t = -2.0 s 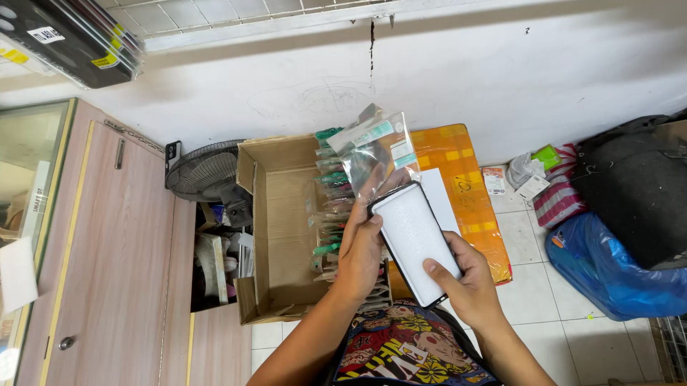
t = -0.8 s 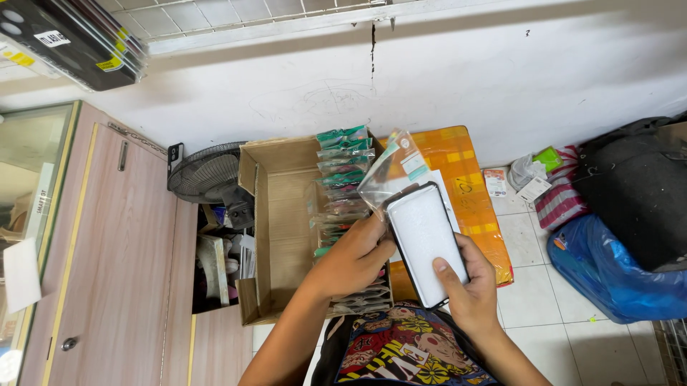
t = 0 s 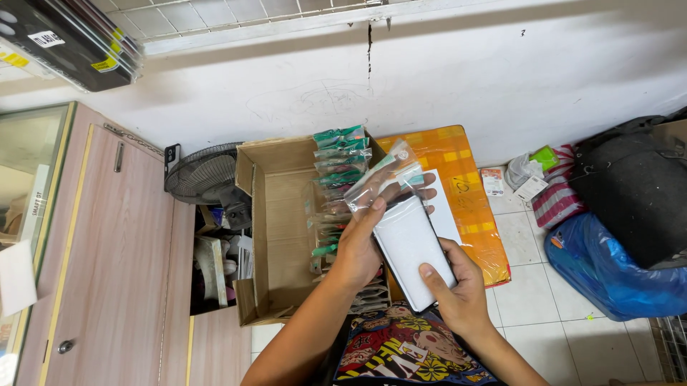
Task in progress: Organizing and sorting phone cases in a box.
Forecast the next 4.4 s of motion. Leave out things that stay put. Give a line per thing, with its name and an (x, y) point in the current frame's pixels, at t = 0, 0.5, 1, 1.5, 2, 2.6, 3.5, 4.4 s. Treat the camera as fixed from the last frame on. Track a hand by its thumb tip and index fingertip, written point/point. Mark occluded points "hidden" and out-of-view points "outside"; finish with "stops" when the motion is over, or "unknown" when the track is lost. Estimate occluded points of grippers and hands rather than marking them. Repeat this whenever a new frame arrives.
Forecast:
black-edged phone case with white insert: (413, 253) (426, 240) (431, 236) (422, 246) (409, 255) (405, 237) (434, 198) (441, 193)
clear plastic sleeve with holographic header: (386, 180) (406, 181) (397, 170) (358, 174) (365, 190) (374, 183) (423, 160) (439, 175)
left hand: (380, 196)/(399, 162) (418, 233)/(418, 203) (404, 236)/(399, 240) (383, 238)/(383, 181) (375, 198)/(414, 171) (355, 185)/(420, 195) (422, 253)/(429, 211) (408, 260)/(415, 262)
right hand: (423, 266)/(422, 245) (433, 255)/(436, 240) (439, 252)/(442, 227) (434, 261)/(452, 240) (420, 270)/(438, 251) (430, 299)/(442, 251) (449, 264)/(471, 227) (443, 257)/(480, 204)

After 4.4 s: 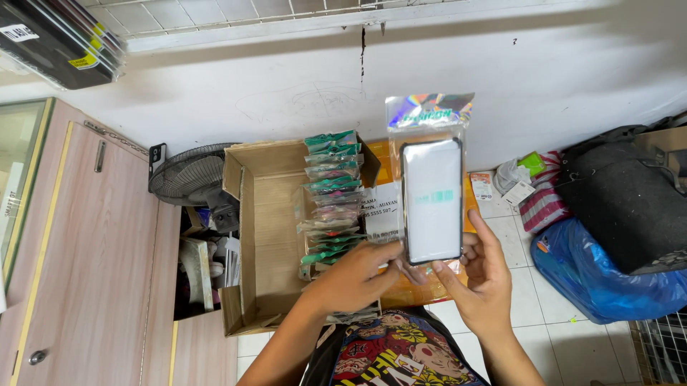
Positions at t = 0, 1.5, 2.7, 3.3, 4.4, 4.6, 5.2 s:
black-edged phone case with white insert: (433, 200) (392, 202) (434, 210) (422, 211) (421, 166) (368, 171) (356, 167)
clear plastic sleeve with holographic header: (430, 182) (388, 193) (440, 197) (425, 194) (435, 162) (374, 169) (362, 163)
left hand: (399, 270)/(406, 271) (389, 205)/(397, 200) (402, 249)/(409, 234) (405, 258)/(406, 251) (341, 208)/(327, 186) (343, 224)/(331, 200) (343, 232)/(328, 202)
right hand: (434, 266)/(471, 213) (442, 268)/(459, 225) (439, 259)/(447, 255) (428, 273)/(430, 262) (399, 188)/(403, 173) (359, 186)/(361, 176) (349, 184)/(357, 167)

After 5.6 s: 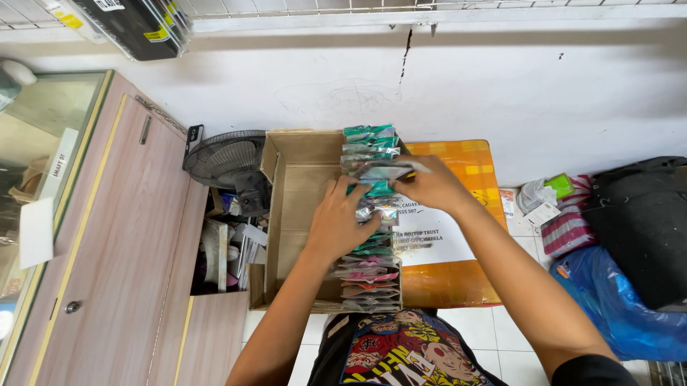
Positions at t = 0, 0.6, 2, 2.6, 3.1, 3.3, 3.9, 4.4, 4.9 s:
black-edged phone case with white insert: (381, 173) (362, 178) hidden hidden hidden hidden hidden hidden hidden
clear plastic sleeve with holographic header: (384, 170) (362, 177) hidden hidden hidden hidden hidden hidden hidden
left hand: (378, 215)/(368, 189) (379, 214)/(368, 187) (369, 296)/(376, 269) (373, 273)/(367, 259) (360, 305)/(375, 270) (365, 301)/(370, 278) (372, 299)/(373, 288) (363, 301)/(367, 299) (368, 316)/(371, 305)
right hand: (391, 185)/(392, 169) (377, 182)/(365, 168) (404, 263)/(408, 249) (387, 298)/(399, 282) (393, 299)/(403, 292) (395, 297)/(406, 287) (387, 313)/(387, 299) (383, 316)/(386, 301) (384, 318)/(391, 304)

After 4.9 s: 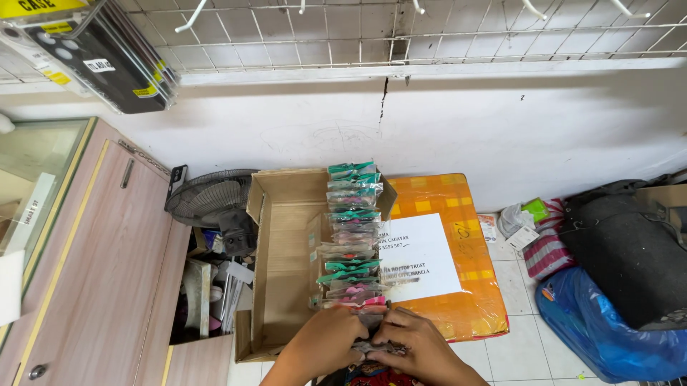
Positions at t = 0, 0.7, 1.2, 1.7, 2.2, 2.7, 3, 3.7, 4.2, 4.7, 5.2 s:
phone case with pink flower print: hidden hidden hidden hidden hidden hidden hidden (426, 290) (421, 264) (427, 271) (433, 267)
clear plastic sleeve with barcode label: hidden hidden hidden hidden hidden hidden hidden (433, 279) (432, 262) (437, 268) (439, 260)
left hand: (357, 358)/(359, 346) (356, 335)/(358, 334) (359, 344)/(355, 336) (360, 343)/(355, 330) (353, 334)/(354, 332) (357, 327)/(354, 324) (360, 324)/(353, 322) (368, 315)/(377, 299) (369, 260)/(366, 235) (374, 267)/(376, 249) (384, 275)/(386, 270)
right hand: (373, 359)/(380, 344) (377, 342)/(387, 335) (379, 339)/(386, 334) (385, 335)/(388, 328) (377, 353)/(389, 344) (373, 348)/(385, 335) (381, 352)/(386, 336) (461, 272)/(476, 264) (454, 278)/(454, 258) (463, 278)/(457, 266) (470, 258)/(458, 253)

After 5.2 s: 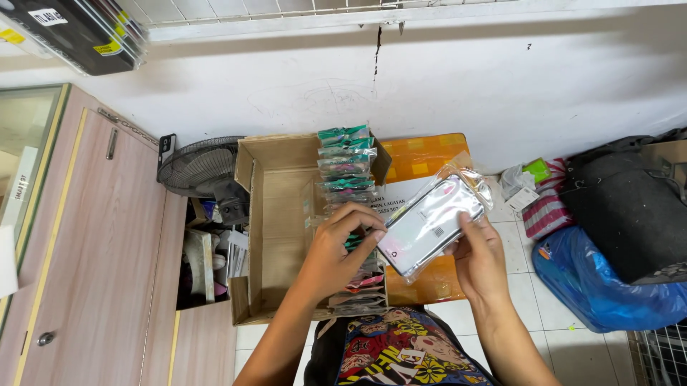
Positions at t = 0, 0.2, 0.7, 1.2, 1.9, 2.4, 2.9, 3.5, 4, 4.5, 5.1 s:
phone case with pink flower print: (430, 225) (431, 220) (436, 200) (435, 204) (432, 211) (436, 210) (441, 206) (440, 205) (435, 204) (437, 202) (445, 196)
clear plastic sleeve with barcode label: (437, 218) (437, 212) (446, 193) (443, 195) (439, 203) (445, 202) (453, 199) (453, 197) (448, 195) (448, 192) (454, 186)
left hand: (380, 234)/(381, 229) (382, 231)/(383, 226) (385, 237)/(383, 222) (386, 234)/(384, 226) (349, 249)/(348, 261) (393, 239)/(392, 210) (387, 234)/(389, 223) (389, 234)/(388, 229) (387, 236)/(392, 229) (402, 242)/(397, 235) (405, 253)/(402, 245)
right hand: (469, 214)/(457, 210) (438, 221)/(431, 218) (438, 206)/(434, 200) (433, 208)/(427, 210) (435, 215)/(428, 214) (435, 215)/(429, 213) (435, 213)/(432, 214) (434, 212)/(431, 212) (431, 210)/(430, 213) (430, 209)/(428, 211) (442, 199)/(439, 196)

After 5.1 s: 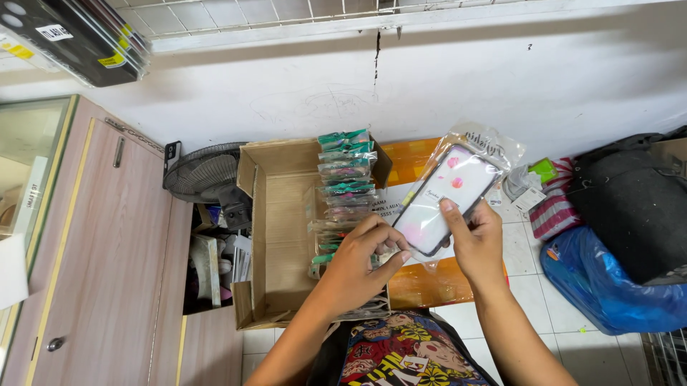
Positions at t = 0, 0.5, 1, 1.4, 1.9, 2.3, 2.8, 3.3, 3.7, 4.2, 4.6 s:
phone case with pink flower print: (447, 199) (459, 194) (453, 206) (453, 211) (430, 221) (402, 210) (401, 219) (410, 234) (408, 227) (414, 235) (411, 243)
clear plastic sleeve with barcode label: (455, 190) (464, 187) (462, 197) (465, 201) (502, 178) (559, 251) (437, 276) (441, 254) (427, 246) (425, 246) (416, 245)
left hand: (407, 257)/(404, 249) (405, 257)/(403, 243) (405, 247)/(401, 250) (406, 248)/(396, 263) (385, 240)/(372, 246) (372, 239)/(361, 230) (417, 271)/(410, 219) (404, 245)/(401, 212) (411, 245)/(410, 216) (399, 237)/(408, 224) (395, 239)/(407, 225)
right hand: (444, 202)/(441, 200) (464, 195)/(458, 197) (454, 211)/(448, 204) (501, 196)/(486, 185) (538, 177)/(523, 181) (572, 197)/(554, 197) (427, 240)/(430, 222) (472, 207)/(467, 204) (450, 216)/(456, 185) (422, 238)/(435, 205) (409, 249)/(431, 200)

